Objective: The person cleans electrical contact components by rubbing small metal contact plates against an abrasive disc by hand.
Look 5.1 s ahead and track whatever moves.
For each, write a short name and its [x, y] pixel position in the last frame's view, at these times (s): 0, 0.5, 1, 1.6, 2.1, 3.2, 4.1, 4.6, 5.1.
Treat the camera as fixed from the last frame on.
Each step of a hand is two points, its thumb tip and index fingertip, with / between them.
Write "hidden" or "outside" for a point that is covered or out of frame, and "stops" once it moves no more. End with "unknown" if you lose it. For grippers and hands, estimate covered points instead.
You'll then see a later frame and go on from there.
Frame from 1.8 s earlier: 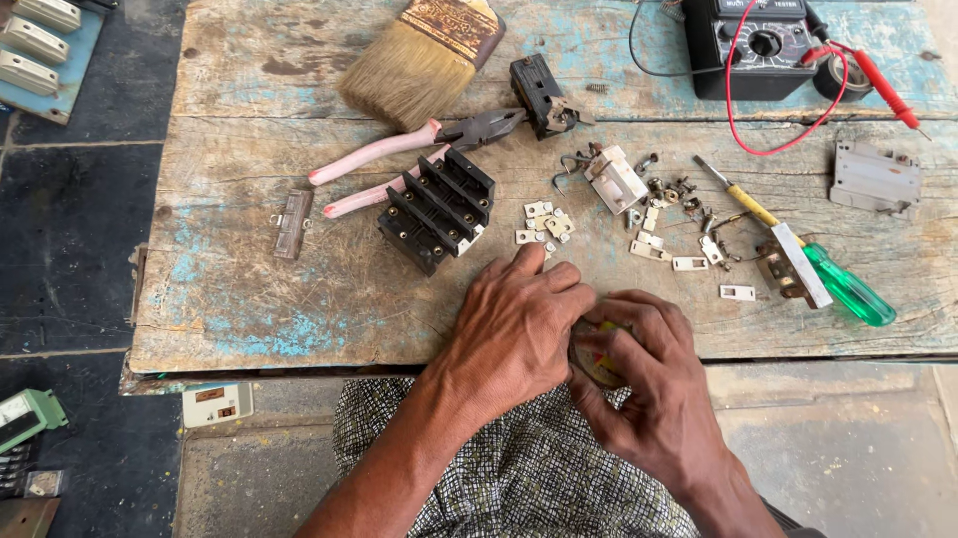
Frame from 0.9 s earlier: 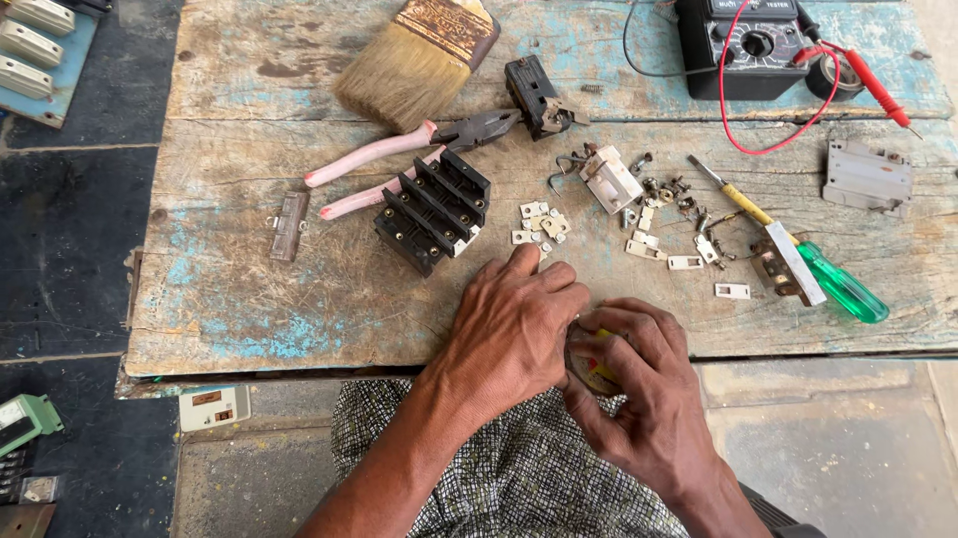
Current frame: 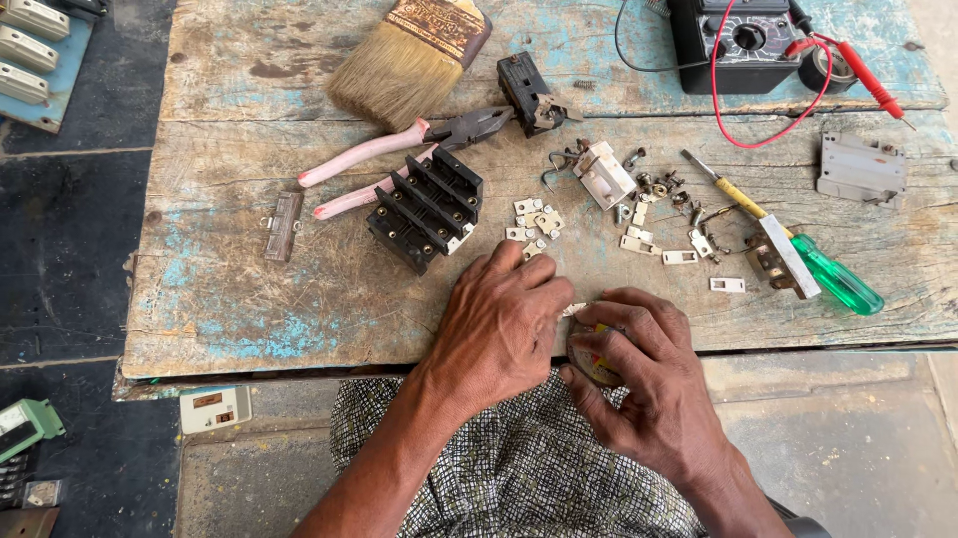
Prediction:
round abrasive disc with yellow and red label: [603, 350] [598, 345] [600, 343] [597, 342] [600, 335] [598, 338] [599, 356] [599, 343] [604, 331]
right hand: [564, 375]/[578, 346] [558, 374]/[578, 333] [558, 370]/[575, 330] [563, 365]/[575, 336] [559, 356]/[575, 324] [561, 361]/[572, 325] [553, 379]/[564, 340] [565, 365]/[575, 328] [568, 350]/[583, 316]

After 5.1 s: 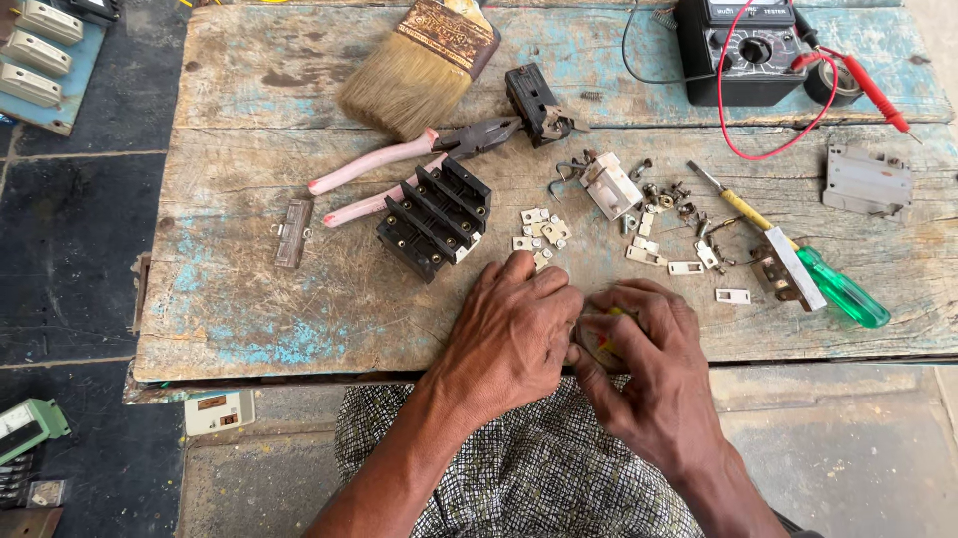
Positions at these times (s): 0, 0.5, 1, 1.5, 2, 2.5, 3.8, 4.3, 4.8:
round abrasive disc with yellow and red label: [611, 338] [645, 349] [630, 338] [631, 335] [629, 338] [627, 350] [636, 340] [635, 333] [631, 340]
left hand: [563, 333]/[561, 326] [563, 329]/[561, 322] [568, 331]/[580, 312] [580, 311]/[598, 302] [580, 308]/[594, 305] [582, 308]/[596, 305] [586, 315]/[605, 301] [583, 329]/[591, 315] [582, 328]/[595, 313]
right hand: [575, 356]/[590, 323] [600, 368]/[623, 335] [590, 361]/[610, 329] [590, 361]/[609, 323] [591, 359]/[606, 329] [585, 369]/[603, 340] [597, 358]/[612, 332] stops

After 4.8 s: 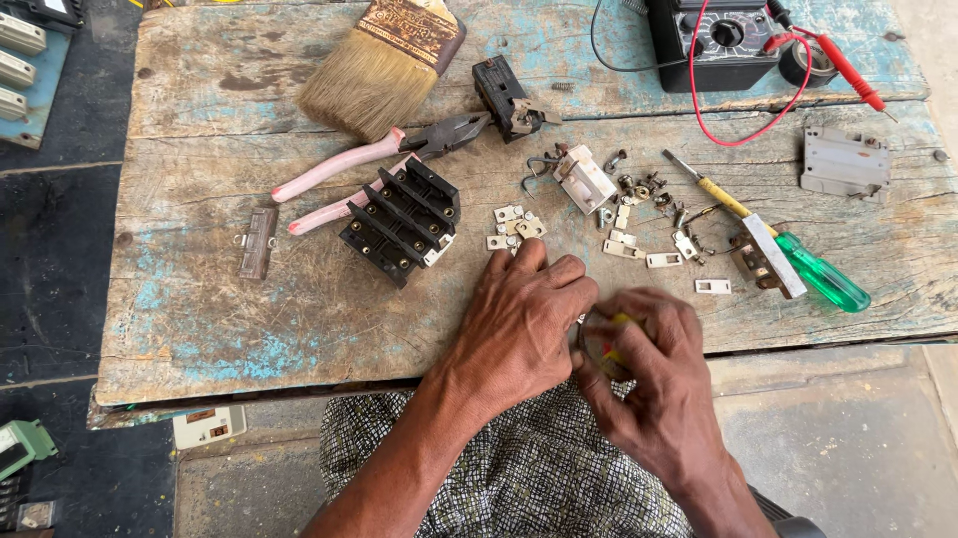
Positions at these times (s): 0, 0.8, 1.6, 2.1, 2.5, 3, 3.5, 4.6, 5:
round abrasive disc with yellow and red label: [612, 342] [611, 353] [612, 354] [621, 333] [616, 348] [685, 347] [665, 353] [616, 342] [612, 337]
right hand: [577, 358]/[588, 331] [579, 368]/[590, 332] [573, 370]/[585, 338] [587, 358]/[604, 328] [583, 378]/[596, 344] [639, 364]/[666, 335] [618, 376]/[643, 346] [581, 376]/[601, 332] [579, 374]/[598, 328]

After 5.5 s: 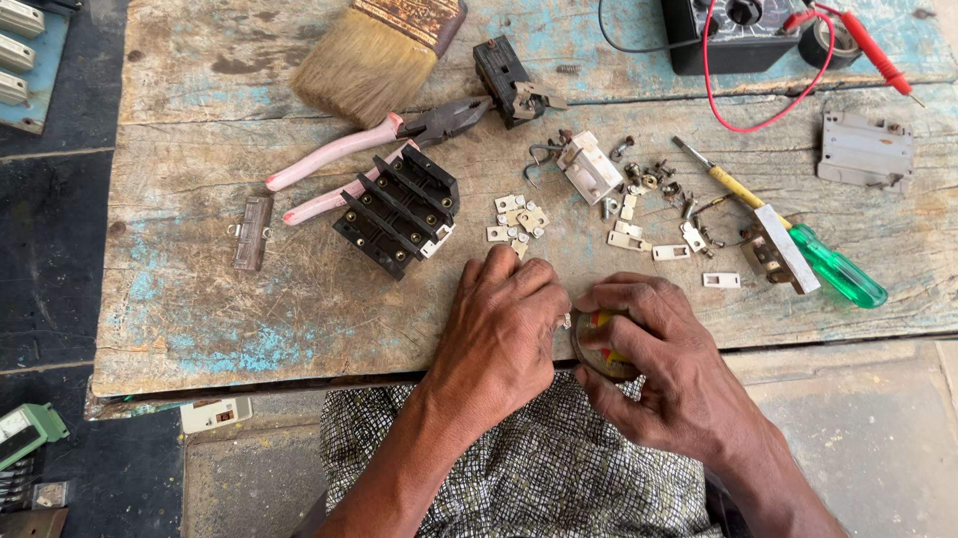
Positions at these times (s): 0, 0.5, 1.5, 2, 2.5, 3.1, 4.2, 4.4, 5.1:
right hand: [579, 378]/[590, 344] [584, 374]/[596, 335] [566, 366]/[586, 334] [561, 364]/[582, 337] [563, 356]/[585, 334] [582, 359]/[603, 326] [567, 352]/[584, 326] [564, 368]/[585, 341] [572, 351]/[598, 325]

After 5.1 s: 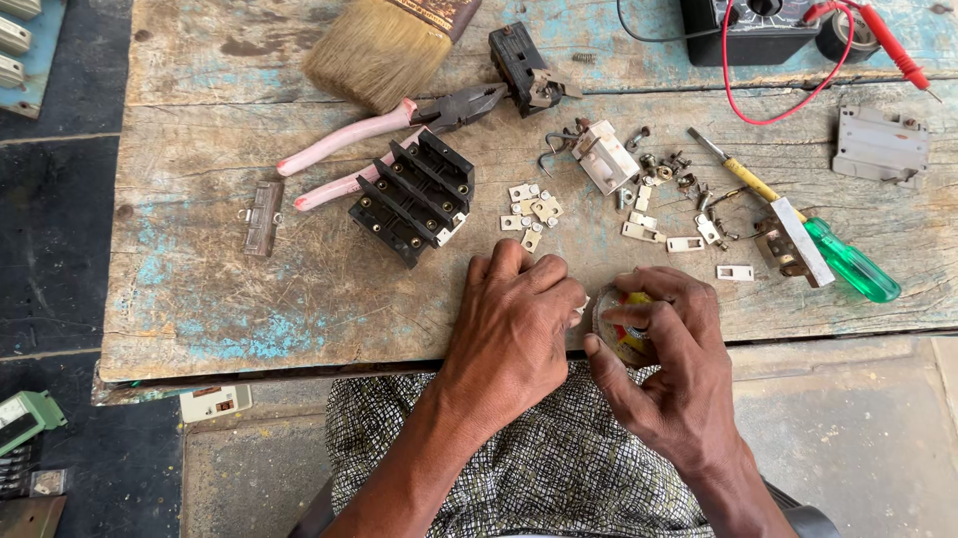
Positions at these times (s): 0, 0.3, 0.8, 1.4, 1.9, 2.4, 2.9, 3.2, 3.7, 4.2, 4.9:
round abrasive disc with yellow and red label: [627, 324] [617, 324] [618, 322] [615, 338] [652, 346] [618, 347] [602, 348] [603, 345] [605, 349] stops
right hand: [588, 344]/[615, 319] [578, 344]/[598, 316] [581, 337]/[602, 311] [576, 356]/[590, 321] [606, 363]/[637, 340] [576, 375]/[598, 338] [574, 376]/[587, 331] [572, 363]/[584, 324] [575, 369]/[584, 327] [573, 367]/[584, 331] [573, 378]/[586, 337]

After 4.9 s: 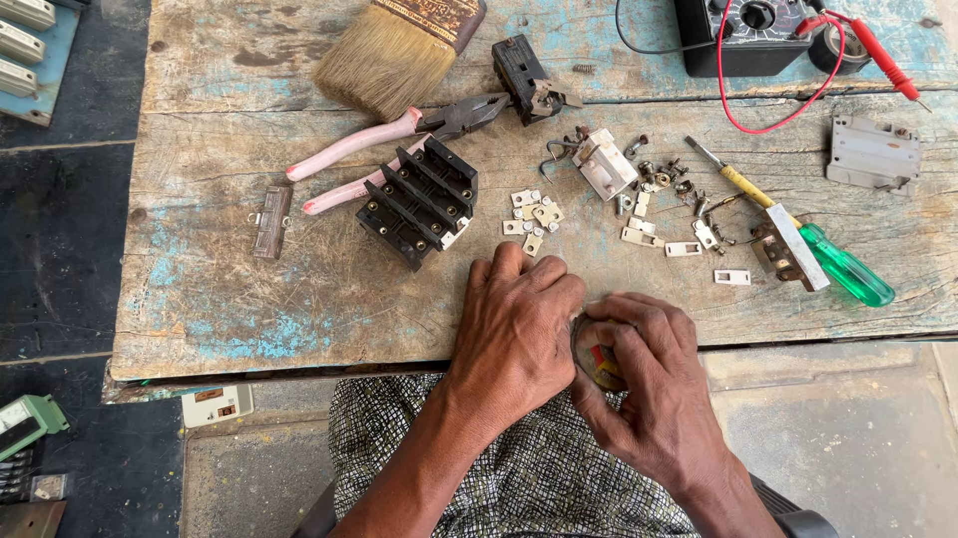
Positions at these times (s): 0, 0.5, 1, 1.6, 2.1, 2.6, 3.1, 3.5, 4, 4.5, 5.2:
round abrasive disc with yellow and red label: [606, 353] [609, 350] [606, 352] [602, 351] [599, 355] [601, 353] [606, 354] [602, 345] [603, 343] [672, 330] [624, 331]
left hand: [562, 317]/[565, 314] [560, 323]/[566, 314] [563, 321]/[563, 319] [557, 320]/[563, 316] [578, 319]/[565, 317] [555, 324]/[561, 315] [556, 323]/[562, 314] [558, 324]/[565, 312] [557, 326]/[567, 311] [550, 325]/[563, 310] [553, 287]/[554, 277]
right hand: [575, 377]/[587, 336] [576, 373]/[588, 331] [574, 367]/[585, 329] [570, 378]/[585, 336] [566, 382]/[579, 339] [572, 379]/[589, 340] [577, 380]/[588, 334] [569, 372]/[584, 321] [575, 370]/[587, 318] [626, 334]/[651, 317] [588, 352]/[609, 315]

